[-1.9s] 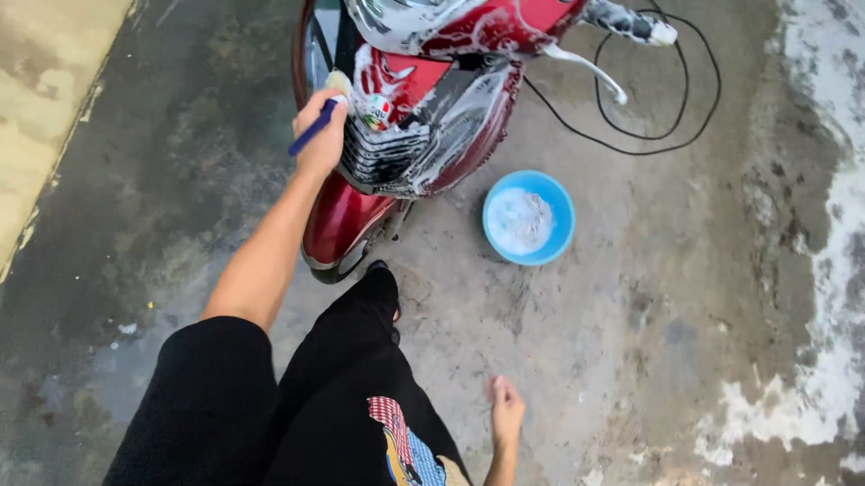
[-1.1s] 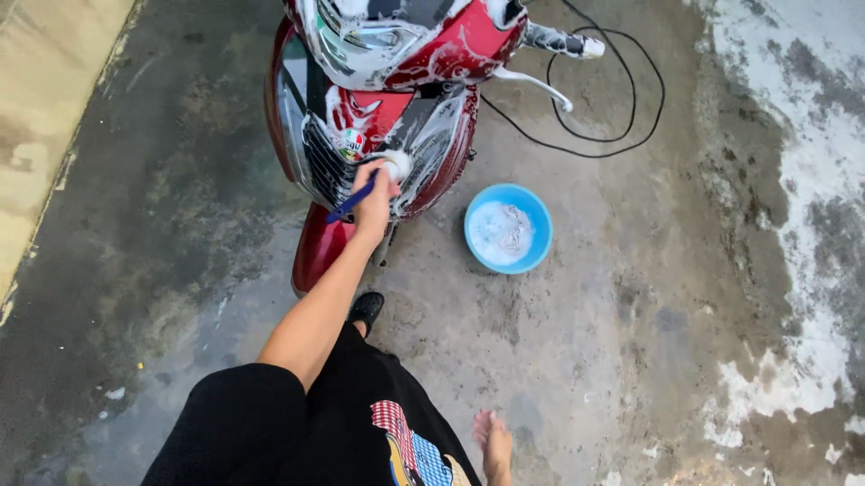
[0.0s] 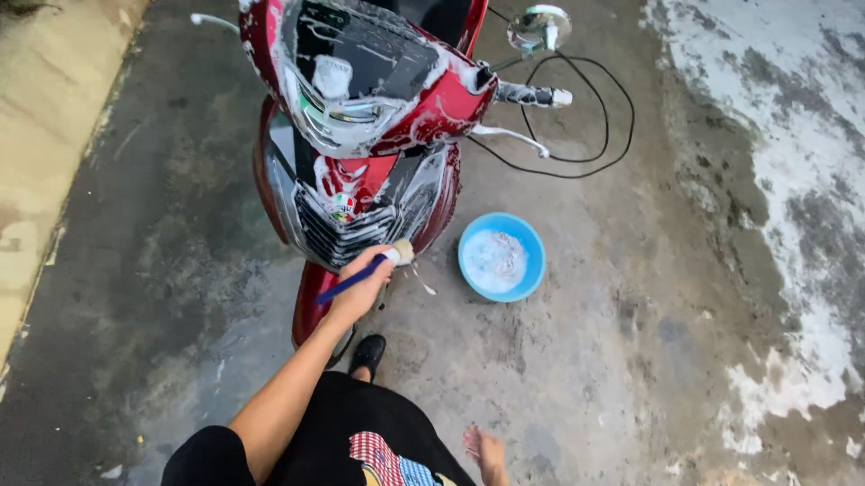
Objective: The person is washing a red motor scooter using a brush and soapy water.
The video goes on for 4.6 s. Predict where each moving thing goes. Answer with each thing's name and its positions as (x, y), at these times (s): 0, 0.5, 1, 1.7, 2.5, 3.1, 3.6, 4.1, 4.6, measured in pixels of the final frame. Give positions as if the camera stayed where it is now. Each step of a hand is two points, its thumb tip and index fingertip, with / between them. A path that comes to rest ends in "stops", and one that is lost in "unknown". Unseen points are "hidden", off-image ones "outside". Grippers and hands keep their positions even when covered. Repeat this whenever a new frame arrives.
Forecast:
blue-handled cleaning brush: (365, 271) (374, 215) (368, 225) (358, 241) (299, 232) (303, 235) (293, 231) (313, 219) (371, 231)
left hand: (385, 260)/(387, 251) (390, 200)/(384, 190) (303, 295)/(305, 293) (363, 218)/(364, 201) (314, 210)/(313, 201) (316, 217)/(310, 199) (314, 214)/(308, 196) (341, 208)/(341, 200) (371, 212)/(367, 199)
right hand: (478, 426)/(468, 427) (468, 441)/(470, 444) (500, 470)/(490, 475) (479, 334)/(478, 327) (469, 358)/(469, 349) (470, 389)/(470, 380) (469, 389)/(469, 381) (468, 391)/(467, 382) (490, 416)/(488, 407)

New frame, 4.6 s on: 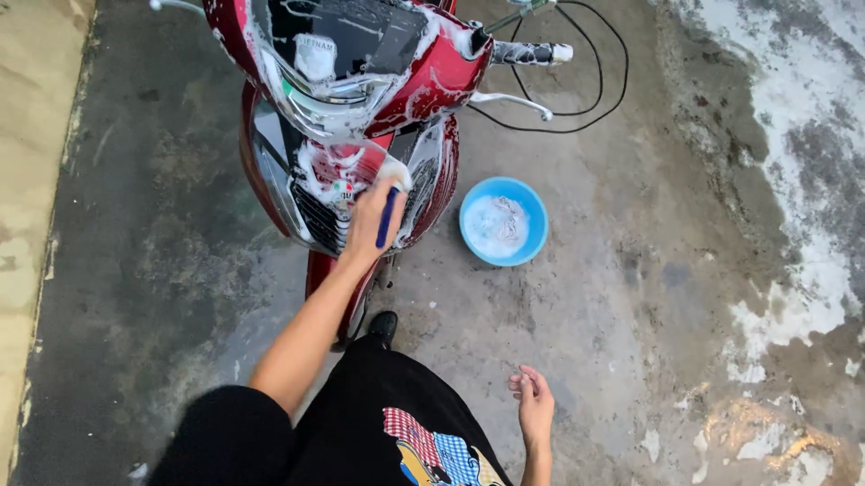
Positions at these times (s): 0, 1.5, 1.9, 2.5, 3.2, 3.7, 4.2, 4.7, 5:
blue-handled cleaning brush: (389, 204) (302, 203) (235, 115) (259, 143) (215, 150) (263, 211) (247, 213) (233, 172) (255, 234)
left hand: (386, 184)/(380, 171) (316, 177)/(314, 173) (261, 99)/(262, 96) (274, 124)/(279, 119) (231, 135)/(232, 132) (273, 194)/(277, 187) (266, 202)/(268, 186) (248, 164)/(248, 148) (274, 220)/(276, 208)
right hand: (523, 375)/(520, 366) (478, 404)/(474, 401) (442, 309)/(446, 302) (332, 192)/(384, 158) (330, 197)/(380, 160) (334, 204)/(382, 167) (334, 212)/(381, 174) stops

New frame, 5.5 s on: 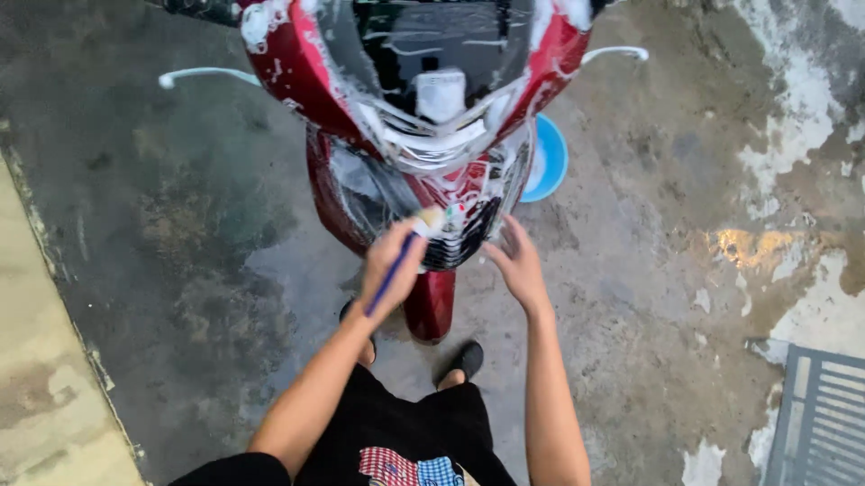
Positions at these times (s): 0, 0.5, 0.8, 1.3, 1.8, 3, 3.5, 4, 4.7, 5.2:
blue-handled cleaning brush: (401, 257) (433, 282) (453, 285) (489, 206) (499, 138) (495, 159) (631, 40) (607, 81) (580, 130) (568, 140)
left hand: (420, 237)/(416, 218) (447, 257)/(431, 248) (466, 270)/(457, 264) (500, 196)/(490, 189) (511, 130)/(502, 134) (500, 146)/(495, 144) (628, 33)/(635, 22) unknown
right hand: (488, 253)/(509, 215) (547, 343)/(534, 340) (503, 334)/(500, 322) (546, 263)/(536, 265) (546, 173)/(537, 184) unknown

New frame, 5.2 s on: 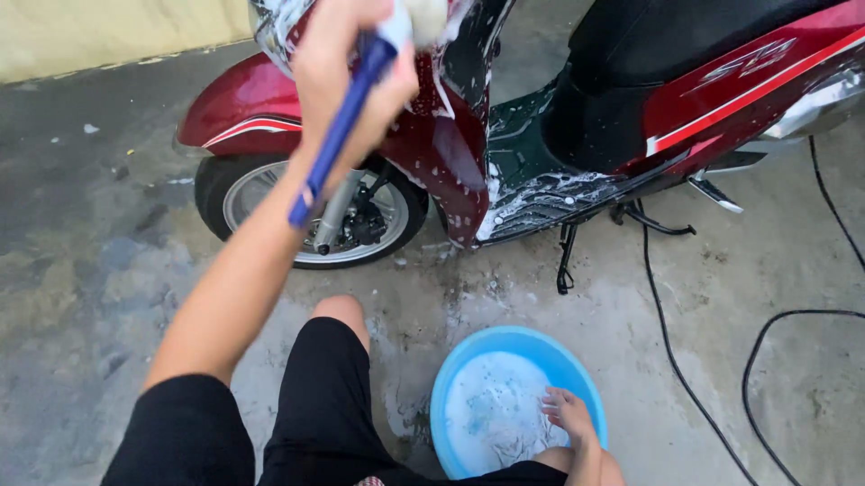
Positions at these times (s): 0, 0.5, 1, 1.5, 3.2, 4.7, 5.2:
blue-handled cleaning brush: (362, 88) (320, 77) (371, 170) (370, 193) (327, 131) (291, 121) (297, 85)
left hand: (411, 57)/(386, 24) (382, 51)/(354, 10) (400, 149)/(394, 117) (396, 166)/(384, 135) (360, 102)/(338, 84) (329, 87)/(324, 86) (328, 46)/(317, 35)
right hand: (555, 390)/(545, 387) (548, 390)/(542, 392) (555, 402)/(548, 406) (565, 379)/(559, 379) (589, 402)/(583, 401) unknown

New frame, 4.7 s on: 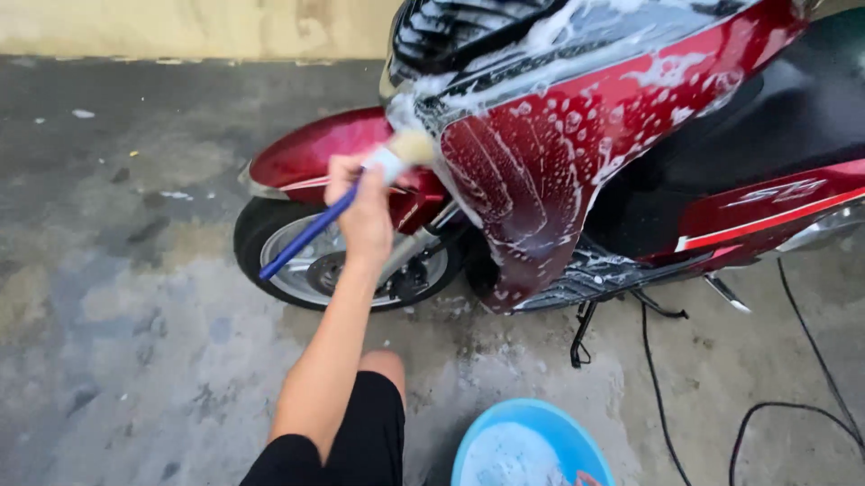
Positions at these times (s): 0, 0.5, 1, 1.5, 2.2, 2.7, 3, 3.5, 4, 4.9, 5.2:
blue-handled cleaning brush: (349, 200) (376, 173) (381, 33) (470, 21) (372, 41) outside outside outside outside (354, 20) outside
left hand: (398, 171)/(393, 169) (419, 140)/(408, 126) (455, 47)/(453, 37) (502, 42)/(508, 7) (435, 67)/(447, 30) outside outside (510, 8)/outside (483, 27)/(487, 5) (411, 25)/(413, 12) (395, 9)/(397, 5)

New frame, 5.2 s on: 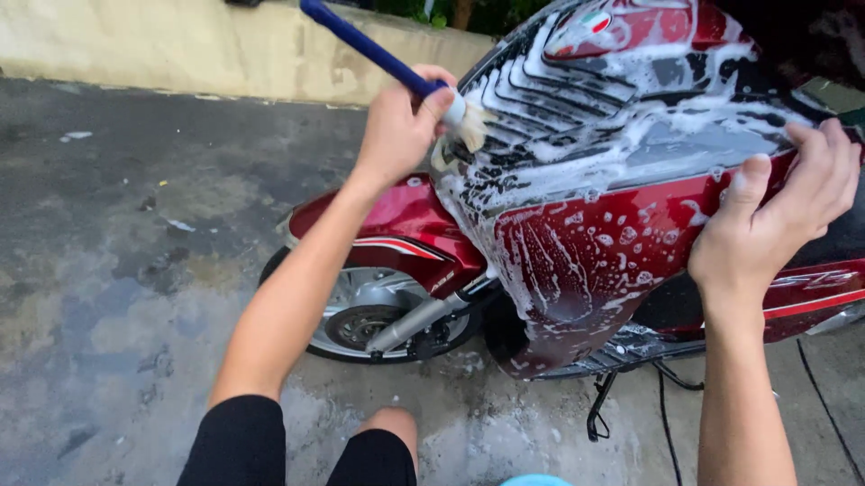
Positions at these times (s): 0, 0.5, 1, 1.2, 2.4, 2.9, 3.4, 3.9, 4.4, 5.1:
blue-handled cleaning brush: (399, 70) (477, 20) (479, 42) (480, 50) (381, 291) (434, 360) (474, 418) outside (545, 403) hidden
left hand: (450, 91)/(451, 86) (484, 6)/(483, 18) unknown
right hand: (755, 155)/(793, 127) (749, 159)/(786, 130) (750, 156)/(787, 126) (744, 159)/(786, 131) (593, 315)/(562, 300) (473, 414)/(482, 406) (528, 444)/(537, 423) (539, 463)/(551, 444) (557, 464)/(567, 455) (550, 457)/(561, 448)

